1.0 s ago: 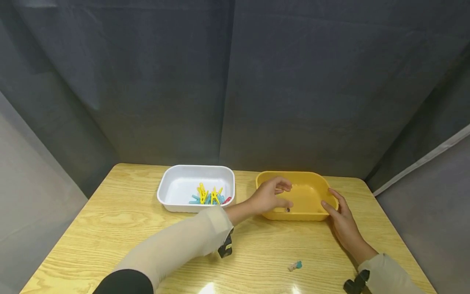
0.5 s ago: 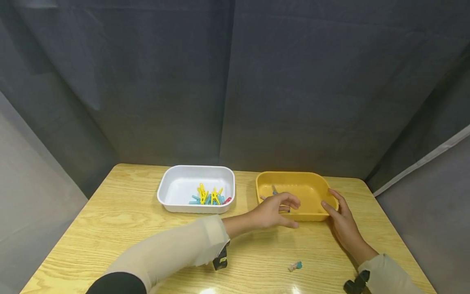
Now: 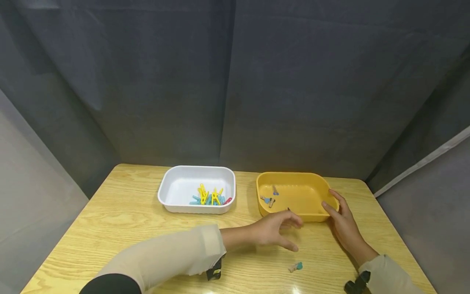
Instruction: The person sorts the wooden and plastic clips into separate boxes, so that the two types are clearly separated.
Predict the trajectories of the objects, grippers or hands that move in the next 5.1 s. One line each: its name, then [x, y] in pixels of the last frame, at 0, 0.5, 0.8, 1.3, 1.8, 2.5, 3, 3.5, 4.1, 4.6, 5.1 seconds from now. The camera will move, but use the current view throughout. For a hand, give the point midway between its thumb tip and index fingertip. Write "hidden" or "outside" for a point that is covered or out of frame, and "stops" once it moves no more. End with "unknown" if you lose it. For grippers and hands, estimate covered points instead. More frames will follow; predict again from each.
small teal binder clip: [297, 266] [297, 266] [297, 266] [298, 266] [297, 265] [301, 248] [302, 228] [303, 215] [297, 198] [295, 189] [295, 184]
left hand: [306, 234] [306, 258] [306, 263] [305, 266] [306, 264] [310, 249] [312, 229] [312, 215] [306, 197] [305, 189] [304, 183]

